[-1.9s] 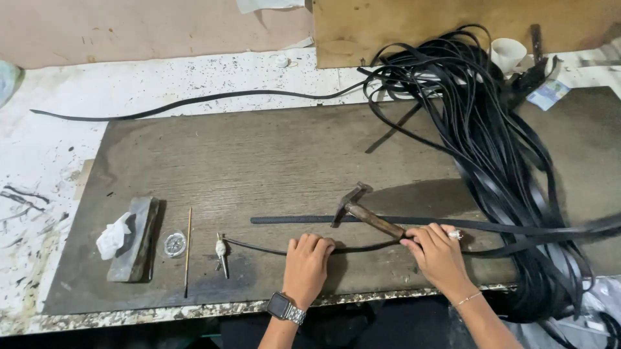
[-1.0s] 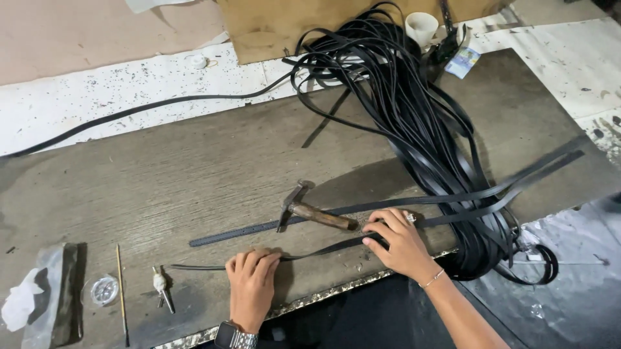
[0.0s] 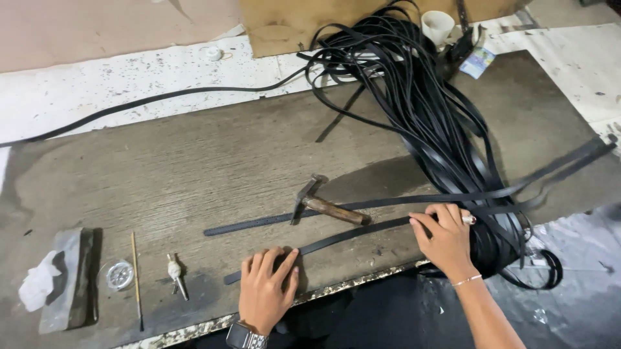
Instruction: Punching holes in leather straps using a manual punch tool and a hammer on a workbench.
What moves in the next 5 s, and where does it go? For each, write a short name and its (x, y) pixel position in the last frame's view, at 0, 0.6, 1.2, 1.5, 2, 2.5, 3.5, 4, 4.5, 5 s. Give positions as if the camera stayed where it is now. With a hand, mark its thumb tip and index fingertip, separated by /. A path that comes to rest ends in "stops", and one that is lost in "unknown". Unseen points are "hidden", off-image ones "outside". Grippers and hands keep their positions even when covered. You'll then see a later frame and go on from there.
wooden-handled hammer: (326, 207) (314, 199) (279, 187) stops
black leather strap: (427, 217) (403, 228) (390, 231) (387, 230) (405, 226) (396, 229) (389, 234) (389, 233) (381, 236) (386, 232)
black leather strap: (409, 200) (409, 200) (409, 200) (396, 201) (409, 208) (402, 212) (400, 216) (401, 215) (399, 215) (408, 211)
left hand: (295, 269)/(296, 250) (286, 262)/(287, 251) (282, 262)/(280, 256) (279, 267)/(279, 264) (282, 271)/(279, 264) (277, 262)/(281, 253) (272, 263)/(277, 255) (272, 264)/(276, 255) (286, 261)/(285, 256) (289, 259)/(287, 253)
right hand: (416, 219)/(411, 217) (322, 206)/(327, 195) (287, 194)/(283, 183) (298, 222)/(297, 217) (313, 246)/(312, 240) (317, 251)/(309, 242) (332, 248)/(311, 248) (325, 251)/(312, 248) (154, 316)/(147, 316) (117, 323)/(127, 328)

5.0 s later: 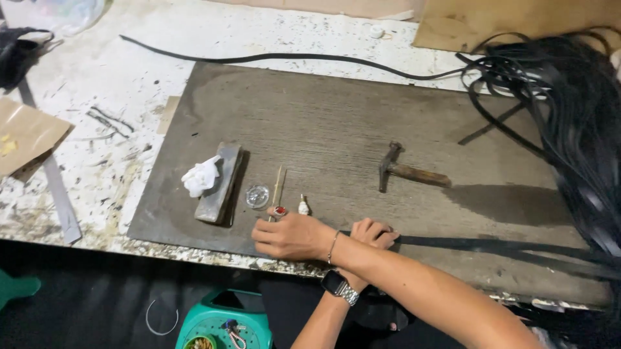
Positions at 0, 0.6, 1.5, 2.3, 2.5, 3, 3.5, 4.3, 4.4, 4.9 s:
black leather strap: (524, 255) (549, 261) (553, 262) (540, 257) (551, 258) (540, 256) (531, 256) stops
black leather strap: (524, 246) (560, 246) (568, 243) (542, 244) (552, 242) (544, 244) (532, 244) stops
thin yellow marking pen: (275, 202) (509, 250) (518, 263) (518, 264) (506, 257) (465, 264) (429, 273) (438, 226) stops
right hand: (259, 235)/(263, 242) (446, 232)/(452, 229) (470, 251)/(467, 249) (484, 252)/(475, 244) (520, 252)/(495, 251) (439, 249)/(424, 246) (412, 251)/(404, 252) (409, 227)/(400, 238) stops

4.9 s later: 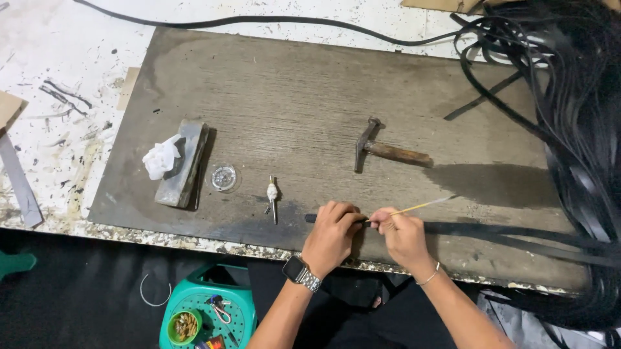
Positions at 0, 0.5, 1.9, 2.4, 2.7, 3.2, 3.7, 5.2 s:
black leather strap: (507, 241) (516, 241) (518, 242) (521, 243) (521, 243) (516, 242) stops
black leather strap: (507, 231) (518, 229) (521, 229) (523, 231) (524, 230) stops
thin yellow marking pen: (408, 209) (427, 209) (420, 257) (418, 258) (454, 243) (428, 212) (449, 212) (460, 219)
left hand: (360, 225)/(362, 221) (367, 224)/(370, 218) (364, 223)/(369, 217) (383, 226)/(383, 221) stops
right hand: (380, 213)/(373, 224) (390, 210)/(383, 222) (407, 233)/(400, 230) (410, 229)/(403, 232) (420, 218)/(407, 213) (395, 214)/(390, 227) (416, 214)/(405, 225) (430, 222)/(416, 228)

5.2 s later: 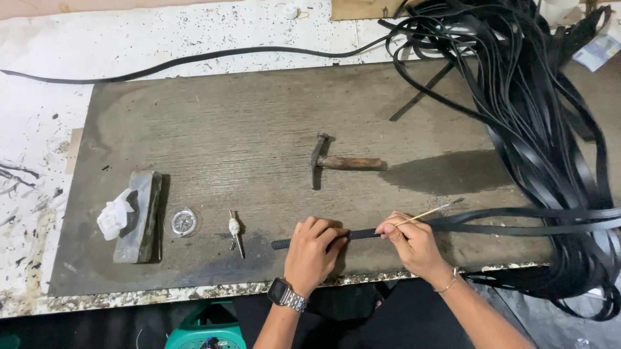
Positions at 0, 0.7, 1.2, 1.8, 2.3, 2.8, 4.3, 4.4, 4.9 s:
black leather strap: (471, 229) (472, 230) (473, 232) (477, 231) (480, 231) (482, 228) (487, 227) stops
black leather strap: (471, 216) (472, 217) (473, 217) (477, 218) (481, 218) (483, 217) (488, 224) stops
thin yellow marking pen: (415, 218) (425, 249) (407, 263) (410, 263) (413, 262) (457, 248) (499, 247) (503, 248) (527, 247)
left hand: (344, 238)/(344, 232) (345, 237)/(345, 233) (344, 238)/(344, 233) (344, 239)/(344, 233) (368, 237)/(368, 231) stops
right hand: (387, 227)/(378, 234) (385, 232)/(385, 227) (383, 239)/(383, 231) (385, 237)/(386, 232) (389, 234)/(387, 230) (439, 226)/(436, 219) (468, 232)/(490, 217) (473, 232)/(491, 216) (503, 229)/(518, 216)

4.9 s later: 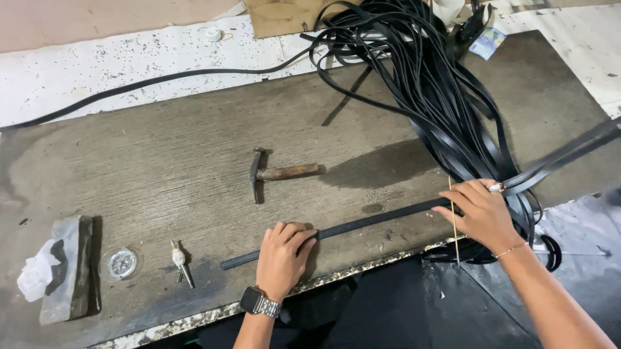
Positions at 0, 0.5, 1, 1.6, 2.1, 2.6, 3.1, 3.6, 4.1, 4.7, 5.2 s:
black leather strap: (417, 210) (421, 208) (416, 207) (395, 206) (387, 215) (376, 212) (370, 218) (370, 218) (385, 214) (412, 209) (413, 199)
black leather strap: (417, 207) (418, 207) (417, 205) (409, 208) (407, 210) (403, 210) (401, 212) (401, 212) (406, 211) (415, 208) (411, 207)
thin yellow marking pen: (454, 221) (468, 221) (407, 192) (378, 213) (346, 208) (335, 223) (357, 210) (370, 205) (384, 201) (399, 195) (385, 213)
right hand: (434, 208)/(443, 194) (436, 212)/(452, 187) (372, 207)/(361, 214) (347, 218)/(338, 221) (319, 223)/(323, 232) (310, 229)/(319, 239) (330, 222)/(334, 231) (340, 217)/(343, 228) (353, 211)/(355, 224) (372, 208)/(367, 219) (360, 219)/(367, 230)

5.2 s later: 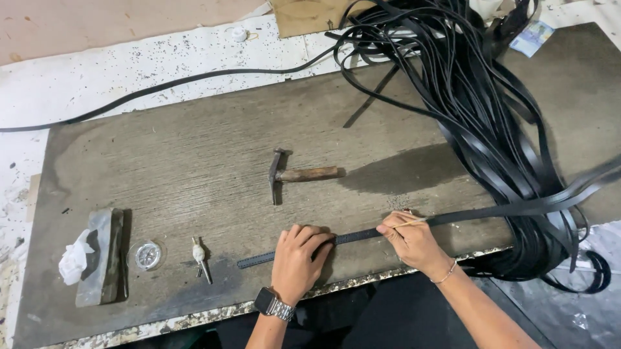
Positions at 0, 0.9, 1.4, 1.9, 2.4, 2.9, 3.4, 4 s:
black leather strap: (437, 221) (443, 226) (405, 240) (405, 240) (405, 240) (405, 240) (431, 242) (442, 229)
black leather strap: (437, 219) (442, 219) (446, 213) (435, 208) stops
thin yellow marking pen: (408, 223) (420, 215) (474, 231) (447, 227) (448, 229) (393, 203) (384, 180) (385, 172)
left hand: (330, 243)/(331, 235) (331, 243)/(331, 236) (324, 231)/(326, 223) (268, 240)/(271, 230) (248, 250)/(256, 237) (225, 256)/(237, 245) (288, 253)/(290, 243) (287, 255)/(294, 251)
right hand: (381, 228)/(388, 239) (394, 222)/(395, 231) (438, 215)/(424, 214) (422, 210)/(412, 210) (420, 206)/(413, 200) (396, 189)/(374, 172) (394, 199)/(386, 180) (398, 235)/(406, 214)

